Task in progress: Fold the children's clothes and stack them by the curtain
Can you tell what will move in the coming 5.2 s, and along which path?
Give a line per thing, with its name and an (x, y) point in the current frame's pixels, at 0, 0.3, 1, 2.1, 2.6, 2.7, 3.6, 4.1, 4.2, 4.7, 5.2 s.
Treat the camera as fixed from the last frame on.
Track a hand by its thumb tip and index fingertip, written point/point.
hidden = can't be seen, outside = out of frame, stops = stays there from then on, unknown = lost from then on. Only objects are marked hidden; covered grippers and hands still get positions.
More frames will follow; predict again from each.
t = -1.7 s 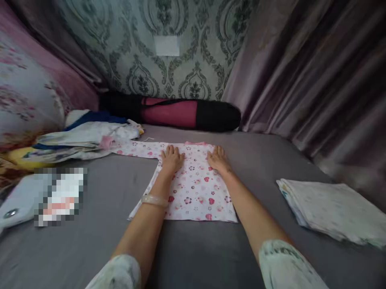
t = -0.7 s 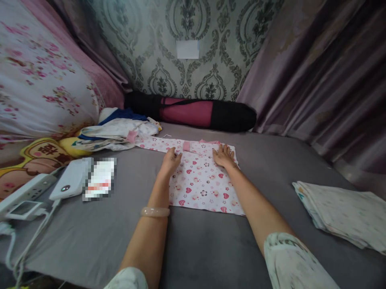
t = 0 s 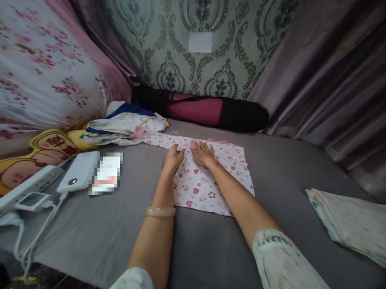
left hand: (183, 150)/(178, 144) (182, 150)/(177, 145) (182, 151)/(179, 145) (169, 145)/(169, 142) (149, 137)/(144, 135) (147, 135)/(142, 134) (154, 109)/(149, 108) unknown
right hand: (192, 149)/(196, 143) (187, 144)/(192, 139) (205, 143)/(208, 138) (228, 147)/(232, 144) (193, 147)/(194, 140) (190, 148)/(192, 141) (181, 147)/(188, 139) (223, 139)/(212, 140) (228, 142)/(216, 143) (238, 140)/(224, 142) (234, 148)/(235, 145)

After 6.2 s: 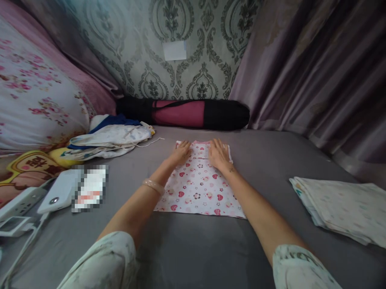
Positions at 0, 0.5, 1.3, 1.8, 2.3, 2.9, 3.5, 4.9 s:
left hand: (190, 150)/(192, 144) (197, 153)/(197, 146) (196, 152)/(193, 145) (190, 149)/(186, 144) (191, 149)/(186, 143) (201, 151)/(200, 146) (193, 152)/(190, 145) (177, 173)/(176, 163)
right hand: (211, 149)/(210, 142) (200, 154)/(198, 147) (204, 152)/(206, 146) (215, 149)/(219, 144) (215, 149)/(218, 144) (208, 150)/(207, 144) (215, 150)/(216, 144) (224, 177)/(228, 167)

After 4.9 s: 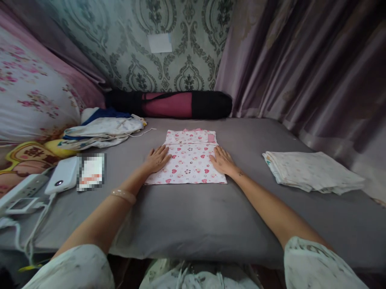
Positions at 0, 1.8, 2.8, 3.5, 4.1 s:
white child's shirt with pink hearts and flowers: (189, 157) (189, 158) (188, 157) (189, 171) (190, 153)
left hand: (170, 155)/(169, 148) (151, 179)/(156, 180) (148, 177)/(159, 173) (141, 195)/(153, 190) unknown
right hand: (210, 156)/(215, 148) (225, 178)/(214, 175) (224, 175)/(215, 173) (235, 193)/(222, 191) (220, 145)/(219, 147)

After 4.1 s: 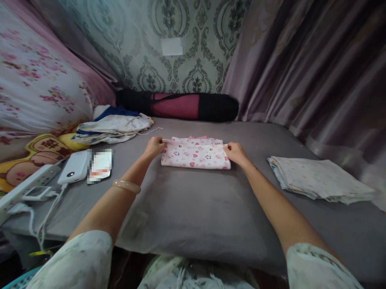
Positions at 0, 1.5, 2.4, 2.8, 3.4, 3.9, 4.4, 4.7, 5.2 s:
right hand: (226, 148)/(224, 150) (215, 137)/(215, 136) (196, 146)/(200, 139) (208, 146)/(213, 140) (211, 147)/(215, 141) (210, 146)/(212, 140) (208, 145)/(211, 139) (204, 146)/(207, 140) (202, 146)/(205, 140)

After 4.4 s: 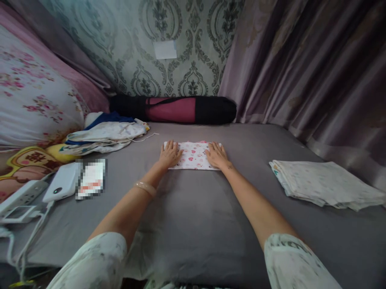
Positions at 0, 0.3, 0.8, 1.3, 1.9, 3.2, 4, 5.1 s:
left hand: (182, 150)/(177, 144) (188, 154)/(184, 147) (189, 154)/(186, 147) (192, 154)/(191, 148) (178, 159)/(175, 151) (161, 157)/(162, 148) (154, 151)/(157, 148) (152, 150)/(158, 148)
right hand: (206, 151)/(209, 144) (202, 152)/(204, 145) (200, 152)/(202, 145) (195, 153)/(196, 146) (186, 151)/(189, 144) (171, 151)/(173, 144) (163, 149)/(166, 143) (161, 156)/(163, 150)

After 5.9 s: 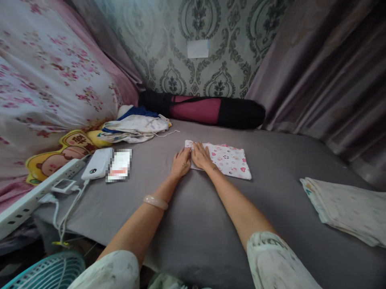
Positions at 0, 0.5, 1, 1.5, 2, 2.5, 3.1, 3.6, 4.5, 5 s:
left hand: (189, 157)/(193, 148) (197, 160)/(197, 151) (199, 161)/(197, 151) (199, 161)/(197, 151) (199, 162)/(197, 152) (200, 162)/(198, 152) (202, 161)/(200, 151) (208, 151)/(205, 150) (200, 145)/(200, 144) (197, 146)/(198, 144)

